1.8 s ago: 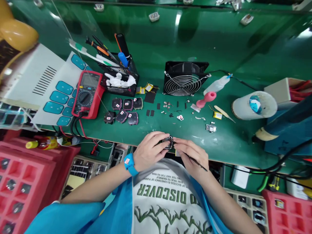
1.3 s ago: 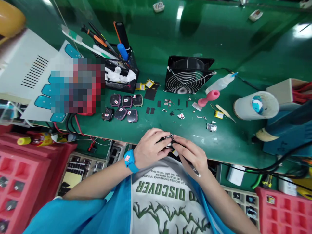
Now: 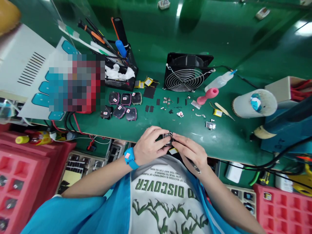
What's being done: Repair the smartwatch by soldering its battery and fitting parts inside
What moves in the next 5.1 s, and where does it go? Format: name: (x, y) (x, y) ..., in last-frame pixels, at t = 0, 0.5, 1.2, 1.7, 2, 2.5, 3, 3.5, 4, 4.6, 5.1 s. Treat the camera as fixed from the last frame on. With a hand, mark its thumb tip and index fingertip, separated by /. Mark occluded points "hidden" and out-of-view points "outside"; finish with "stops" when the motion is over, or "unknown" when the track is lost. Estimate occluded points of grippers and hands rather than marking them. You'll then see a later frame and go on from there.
black tweezers: (189, 161) (196, 151) (197, 145) (201, 143) (195, 148) (192, 157) (205, 146) (212, 106) (209, 107) (199, 156) (203, 161)
left hand: (169, 145)/(172, 140) (174, 149)/(169, 140) (170, 147)/(172, 140) (172, 145)/(169, 133) (162, 136)/(164, 136) (164, 140)/(173, 131) (160, 146)/(165, 137) (167, 147)/(168, 135) (166, 145)/(169, 141) (173, 146)/(168, 145) (173, 152)/(169, 151)
right hand: (177, 149)/(170, 144) (180, 145)/(177, 143) (182, 140)/(179, 139) (185, 140)/(183, 139) (179, 145)/(176, 145) (178, 157)/(174, 157) (190, 148)/(189, 147) (194, 98)/(194, 99) (194, 101)/(190, 102) (182, 153)/(179, 152) (183, 158)/(179, 158)

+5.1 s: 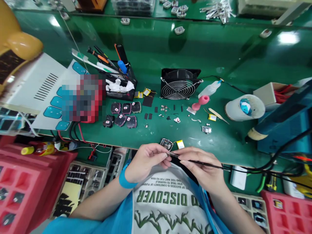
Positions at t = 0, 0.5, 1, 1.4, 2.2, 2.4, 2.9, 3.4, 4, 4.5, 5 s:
black tweezers: (199, 162) (203, 148) (197, 145) (193, 151) (191, 141) (191, 143) (192, 151) (191, 142) (191, 144) (190, 137) (192, 149)
left hand: (171, 155)/(168, 155) (167, 149)/(162, 147) (167, 152)/(169, 147) (167, 153)/(170, 144) stops
right hand: (181, 161)/(177, 160) (187, 148)/(186, 148) (182, 144)/(179, 146) (179, 148)/(174, 148) (177, 144)/(174, 145) (178, 144)/(173, 145) (180, 149)/(171, 146) (178, 144)/(173, 143) (179, 145)/(171, 144) (177, 140)/(173, 142) (182, 149)/(171, 143)

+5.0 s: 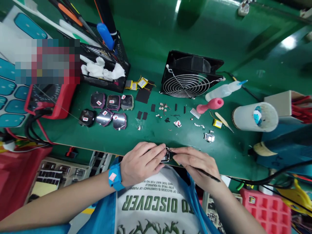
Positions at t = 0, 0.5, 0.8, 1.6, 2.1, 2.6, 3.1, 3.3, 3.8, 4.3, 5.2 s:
black tweezers: (196, 168) (195, 168) (195, 168) (195, 161) (196, 160) (196, 160) (195, 159) (196, 159) (196, 160) (196, 160) (204, 158)
right hand: (181, 163)/(170, 159) (180, 162)/(170, 162) (180, 162)/(171, 162) (179, 157)/(172, 158) (179, 156)/(172, 157) (179, 156)/(173, 157) (178, 156)/(172, 156) (178, 156)/(172, 157) (179, 156)/(172, 156) (179, 157)/(173, 157) (185, 154)/(183, 154)

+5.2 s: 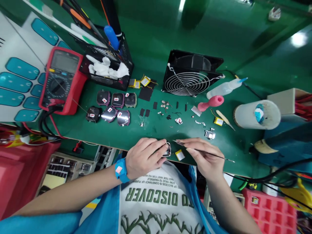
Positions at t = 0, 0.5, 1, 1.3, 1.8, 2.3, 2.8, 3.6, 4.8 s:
black tweezers: (203, 152) (203, 169) (198, 169) (197, 169) (197, 167) (198, 168) (197, 166) (198, 167) (199, 154)
left hand: (165, 156)/(169, 147) (154, 143)/(152, 146) (163, 153)/(165, 150) (163, 153)/(166, 149) (163, 153)/(167, 148) (161, 153)/(166, 147) (164, 153)/(167, 147) (164, 154)/(168, 147) (162, 151)/(167, 149)
right hand: (186, 149)/(183, 149) (183, 160)/(180, 161) (180, 160)/(176, 159) (180, 159)/(174, 158) (180, 159)/(176, 157) (180, 158)/(175, 156) (178, 157)/(174, 155) (179, 157)/(175, 155) (182, 150)/(180, 151)

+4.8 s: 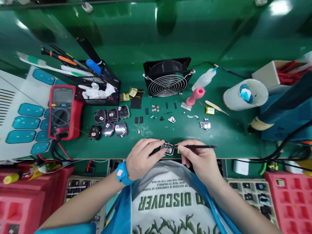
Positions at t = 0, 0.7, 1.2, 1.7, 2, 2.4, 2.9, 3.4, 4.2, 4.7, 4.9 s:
black tweezers: (195, 146) (194, 146) (194, 146) (195, 146) (195, 146) (195, 146) (194, 148) (192, 156) (194, 153) stops
right hand: (178, 146)/(178, 148) (177, 146)/(177, 147) (177, 145)/(177, 146) (178, 145)/(177, 146) (178, 145)/(177, 146) (178, 145)/(177, 147) (177, 147)/(176, 148) (178, 153)/(174, 155) stops

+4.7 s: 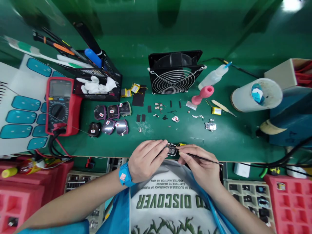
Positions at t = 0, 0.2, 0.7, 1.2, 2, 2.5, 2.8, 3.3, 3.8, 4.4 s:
black tweezers: (199, 157) (199, 157) (217, 148) (213, 147) stops
small yellow-edged battery: (183, 145) (183, 145) (183, 145) (182, 146) (176, 148) (177, 147) (180, 147) (171, 142) (162, 137) (160, 143)
left hand: (165, 158)/(169, 151) (165, 158)/(169, 151) (168, 154)/(171, 141) (169, 153)/(173, 143) (172, 156)/(169, 138) (165, 154)/(174, 141) (168, 156)/(174, 145) (169, 148)/(176, 143) (165, 143)/(166, 145) (164, 149)/(167, 149)
right hand: (182, 152)/(178, 155) (182, 153)/(178, 155) (209, 148)/(208, 161) (187, 158)/(184, 154) (176, 154)/(178, 151) (183, 155)/(177, 151) (186, 153)/(179, 153) (179, 157)/(169, 155) (180, 155)/(176, 150) (169, 154)/(167, 152)

